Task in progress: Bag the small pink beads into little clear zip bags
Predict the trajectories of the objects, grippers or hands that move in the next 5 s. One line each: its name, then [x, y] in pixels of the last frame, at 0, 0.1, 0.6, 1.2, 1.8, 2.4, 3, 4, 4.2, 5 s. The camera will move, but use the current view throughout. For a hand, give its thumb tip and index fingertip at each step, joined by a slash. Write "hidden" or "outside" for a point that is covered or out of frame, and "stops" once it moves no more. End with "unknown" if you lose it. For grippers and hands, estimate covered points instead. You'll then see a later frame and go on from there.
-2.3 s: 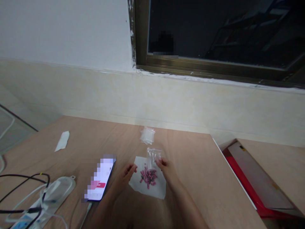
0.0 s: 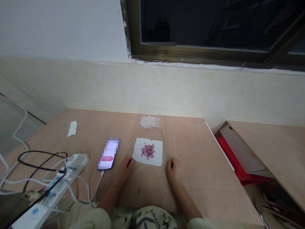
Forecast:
small clear zip bag: [152, 122] [152, 122] [152, 122] [152, 122] [152, 122] [152, 150] [145, 153] [142, 144] stops
left hand: [134, 160]/[134, 163] [134, 160]/[134, 162] [134, 158]/[134, 158] [135, 157]/[134, 158] [134, 156]/[133, 158] [143, 149]/[144, 149] [143, 154]/[141, 157] [142, 150]/[141, 140] stops
right hand: [170, 160]/[169, 162] [170, 160]/[169, 162] [164, 159]/[167, 163] [164, 158]/[164, 161] [158, 126]/[156, 125] [157, 149]/[156, 152] [145, 151]/[147, 157] [150, 138]/[151, 139] [152, 138]/[151, 139] [146, 141]/[145, 142]

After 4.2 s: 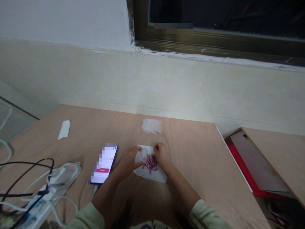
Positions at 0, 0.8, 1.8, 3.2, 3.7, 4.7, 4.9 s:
small clear zip bag: [142, 155] [142, 154] [144, 155] [143, 156] [143, 162] [144, 159] [144, 159]
right hand: [156, 147]/[154, 148] [148, 150]/[147, 151] [155, 152]/[155, 153] [157, 167]/[157, 167] [157, 168]/[158, 170] [155, 157]/[153, 157] [153, 156]/[152, 156]

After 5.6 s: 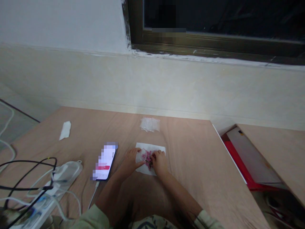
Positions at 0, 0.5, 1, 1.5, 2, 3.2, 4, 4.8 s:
small clear zip bag: [142, 156] [143, 154] [142, 155] [144, 154] [148, 160] [153, 161] [179, 161] [186, 163]
left hand: [143, 162]/[141, 151] [145, 159]/[143, 149] [144, 161]/[142, 150] [146, 159]/[144, 150] [143, 156]/[144, 155] [151, 160]/[152, 162] [140, 157]/[142, 158] [141, 151]/[142, 155]
right hand: [153, 156]/[152, 157] [158, 153]/[157, 155] [156, 152]/[154, 150] [152, 150]/[151, 150] [153, 156]/[152, 154] [157, 158]/[160, 162] [182, 161]/[182, 164] [161, 129]/[160, 127]

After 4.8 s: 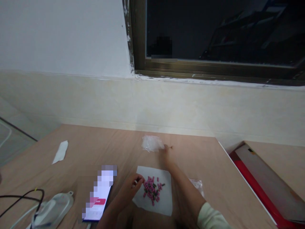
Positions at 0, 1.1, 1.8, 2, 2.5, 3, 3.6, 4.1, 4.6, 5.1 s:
small clear zip bag: [157, 144] [157, 197] [150, 200] [152, 207] [151, 193] [150, 193] [149, 189] [148, 192] stops
left hand: [143, 180]/[144, 184] [153, 197]/[152, 201] [149, 205]/[155, 190] [145, 213]/[158, 192] [154, 204]/[154, 184] [149, 205]/[151, 184] [149, 199]/[149, 180] [149, 204]/[150, 184] [152, 201]/[153, 183] [148, 203]/[149, 184]
right hand: [165, 149]/[163, 147] [162, 193]/[163, 195] [157, 210]/[157, 215] [160, 209]/[161, 216] [167, 187]/[165, 184] [166, 186]/[164, 185] [163, 190]/[162, 190] [162, 187]/[159, 183] [157, 189]/[156, 189] [160, 187]/[158, 187]

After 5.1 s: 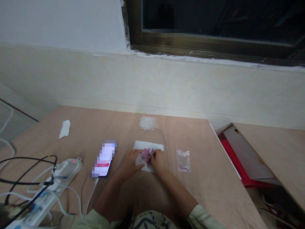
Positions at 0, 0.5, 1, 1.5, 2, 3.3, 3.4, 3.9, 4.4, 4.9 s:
small clear zip bag: [142, 157] [143, 156] [142, 157] [143, 154] [142, 154] [142, 155] [143, 154] [148, 158] [149, 162] [151, 161]
left hand: [143, 164]/[144, 152] [146, 161]/[147, 151] [143, 163]/[144, 151] [144, 160]/[144, 149] [143, 160]/[143, 148] [145, 159]/[145, 148] [145, 158]/[144, 148] [142, 152]/[144, 151] [144, 156]/[144, 158] [148, 155]/[150, 157]
right hand: [153, 155]/[152, 155] [151, 153]/[150, 152] [153, 151]/[151, 152] [151, 151]/[150, 149] [152, 153]/[151, 153] [147, 152]/[146, 151] [145, 155]/[144, 153] [155, 151]/[156, 151] [154, 156]/[154, 158] [153, 154]/[154, 157]

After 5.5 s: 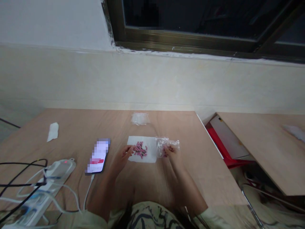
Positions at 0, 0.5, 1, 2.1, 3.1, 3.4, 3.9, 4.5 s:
small clear zip bag: [163, 148] [173, 148] [173, 147] [144, 152] [140, 152] [138, 151] [136, 151] [136, 151]
left hand: [133, 148]/[136, 150] [131, 154]/[132, 156] [131, 152]/[132, 154] [144, 156]/[143, 158] [137, 153]/[135, 154] [138, 156]/[142, 146] [137, 160]/[138, 146] [136, 159]/[136, 146]
right hand: [164, 146]/[164, 150] [176, 146]/[177, 150] [176, 146]/[175, 149] [145, 152]/[146, 156] [147, 156]/[148, 160] [142, 160]/[143, 163] [148, 152]/[149, 152] [147, 155]/[145, 155]

